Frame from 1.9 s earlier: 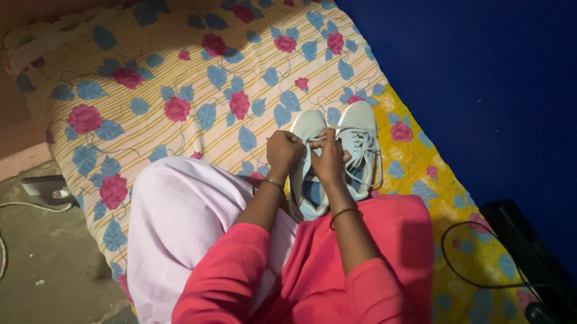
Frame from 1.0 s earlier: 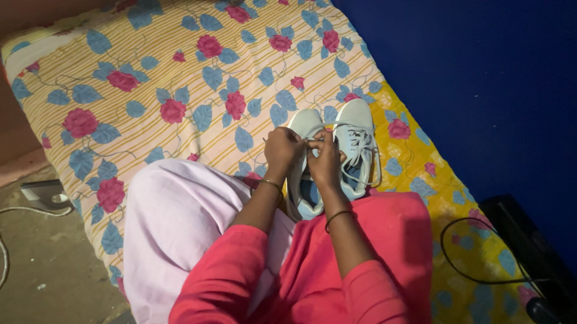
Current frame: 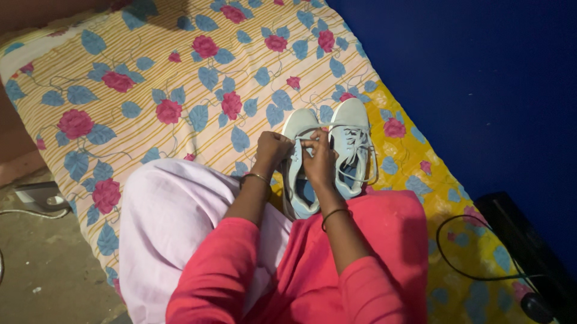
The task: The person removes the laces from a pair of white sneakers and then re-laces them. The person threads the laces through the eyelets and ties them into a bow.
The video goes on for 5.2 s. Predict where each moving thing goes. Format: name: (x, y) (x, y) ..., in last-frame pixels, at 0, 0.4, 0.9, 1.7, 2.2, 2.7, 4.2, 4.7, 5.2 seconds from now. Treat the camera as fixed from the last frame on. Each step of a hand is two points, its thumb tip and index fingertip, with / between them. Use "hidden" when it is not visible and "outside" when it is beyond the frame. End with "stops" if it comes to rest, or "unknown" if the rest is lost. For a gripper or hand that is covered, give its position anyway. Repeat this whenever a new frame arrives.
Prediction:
white shoelace: (307, 131) (307, 132) (309, 131) (308, 131) (308, 133) (327, 177) (339, 166) (335, 209) (365, 239)
left hand: (294, 141)/(288, 148) (305, 143)/(286, 147) (293, 145)/(287, 147) (295, 146)/(289, 148) (299, 144)/(286, 141) (298, 145)/(288, 140) (293, 168)/(280, 122) (296, 182)/(271, 129) (296, 176)/(267, 133)
right hand: (301, 147)/(313, 136) (302, 148)/(312, 136) (302, 144)/(310, 137) (301, 147)/(308, 137) (303, 156)/(310, 146) (366, 208)/(371, 214) (368, 175)/(369, 164) (370, 246)/(367, 239) (425, 283)/(424, 276)

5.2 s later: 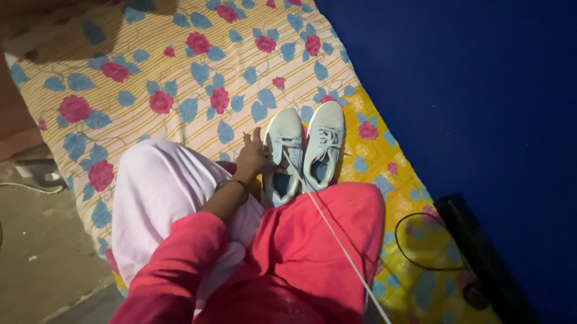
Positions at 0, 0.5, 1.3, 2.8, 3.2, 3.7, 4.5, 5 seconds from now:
white shoelace: (334, 232) (355, 213) (394, 198) (272, 150) (271, 149) (271, 153) (227, 102) (231, 83)
left hand: (280, 170)/(256, 128) (282, 164)/(275, 141) (280, 148)/(278, 144) (268, 152)/(267, 151) (268, 151)/(268, 152) (264, 149)/(264, 150) (156, 48)/(167, 53) (113, 12)/(123, 3)
right hand: (382, 274)/(381, 268) (410, 262)/(409, 257) (421, 248)/(416, 242) (274, 152)/(276, 148) (274, 150)/(276, 149) (273, 151)/(275, 150) (276, 189)/(282, 175) (276, 189)/(283, 177)

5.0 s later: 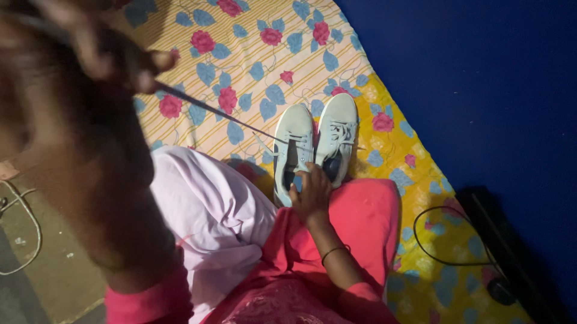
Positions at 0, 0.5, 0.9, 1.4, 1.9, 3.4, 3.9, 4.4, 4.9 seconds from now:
white shoelace: (221, 113) (208, 142) (295, 142) (355, 157) (316, 182) (329, 135) (328, 136) (323, 138) (323, 137)
left hand: (74, 61)/(87, 44) (83, 117)/(81, 101) (309, 174)/(316, 136) (270, 162)/(276, 160) (302, 130)/(295, 101) (306, 162)/(308, 145) (305, 164)/(309, 144) (303, 159)/(309, 138) (296, 149)/(300, 141)
right hand: (292, 186)/(298, 174) (294, 186)/(299, 173) (316, 185)/(323, 164) (450, 167)/(446, 156) (338, 195)/(336, 191) (308, 141)/(311, 140) (305, 146)/(308, 143) (300, 164)/(307, 146) (300, 160)/(306, 148)

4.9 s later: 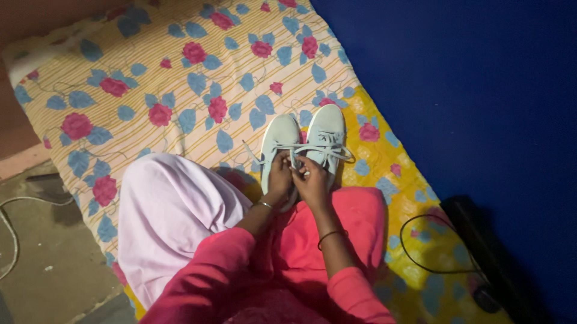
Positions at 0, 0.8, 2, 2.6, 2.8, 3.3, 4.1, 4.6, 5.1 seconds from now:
white shoelace: (313, 148) (311, 150) (297, 213) (283, 251) (283, 251) (285, 253) (283, 249) (296, 194) (275, 214)
left hand: (287, 160)/(290, 152) (289, 169)/(291, 176) (280, 291)/(285, 294) (276, 213)/(273, 209) (277, 194)/(275, 184) (292, 167)/(291, 170) (292, 175)/(283, 179) (301, 220)/(295, 223) (284, 185)/(294, 161)
right hand: (292, 169)/(297, 157) (293, 165)/(296, 161) (294, 166)/(299, 160) (288, 166)/(296, 144) (288, 167)/(303, 145) (300, 167)/(299, 149) (295, 165)/(298, 151) (289, 188)/(286, 180) (269, 250)/(269, 244)

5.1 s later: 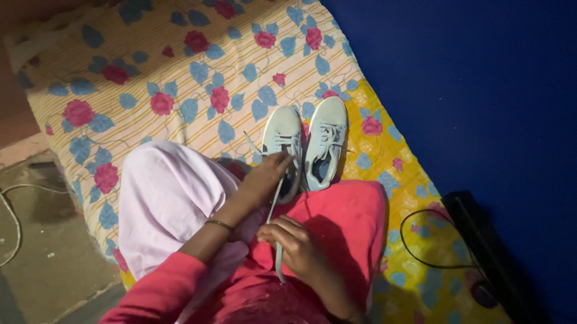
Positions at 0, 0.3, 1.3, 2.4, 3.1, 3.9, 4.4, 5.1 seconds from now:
white shoelace: (273, 207) (309, 201) (317, 184) (294, 151) (294, 152) (296, 152) (294, 150) (309, 148)
left hand: (283, 178)/(294, 154) (289, 200)/(303, 194) (318, 186)/(320, 187) (290, 152)/(286, 153) (294, 159)/(293, 157) (293, 154)/(292, 152) (295, 155)/(292, 152) (290, 165)/(280, 144)
right hand: (266, 243)/(265, 236) (327, 219)/(321, 206) (324, 181)/(325, 175) (302, 161)/(306, 150) (301, 161)/(305, 152) (302, 161)/(304, 152) (302, 157)/(305, 151) (334, 144)/(339, 143)

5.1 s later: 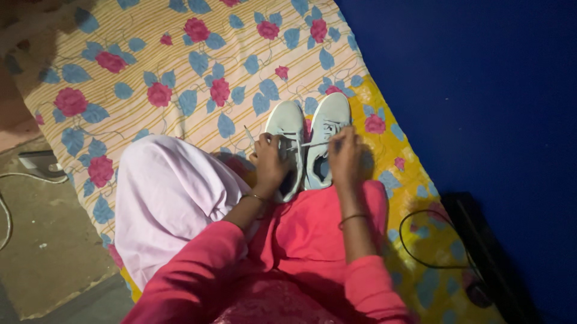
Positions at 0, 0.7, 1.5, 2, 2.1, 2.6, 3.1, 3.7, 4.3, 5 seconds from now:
white shoelace: (314, 143) (416, 152) (404, 160) (369, 156) (367, 161) (286, 133) (280, 145) (277, 145) (282, 137) (283, 142)
left hand: (292, 160)/(283, 137) (287, 159)/(278, 143) (331, 167)/(324, 139) (316, 164)/(317, 159) (292, 159)/(289, 134) (282, 162)/(272, 148) (285, 165)/(272, 154) (284, 166)/(273, 154) (282, 165)/(274, 142) (277, 158)/(276, 143)
right hand: (338, 140)/(343, 139) (556, 171)/outside (512, 172)/(521, 180) (446, 155)/(454, 153) (439, 147)/(447, 141) (286, 135)/(287, 125) (277, 134)/(277, 128) (271, 135)/(271, 133) (282, 138)/(279, 120) (284, 148)/(292, 135)

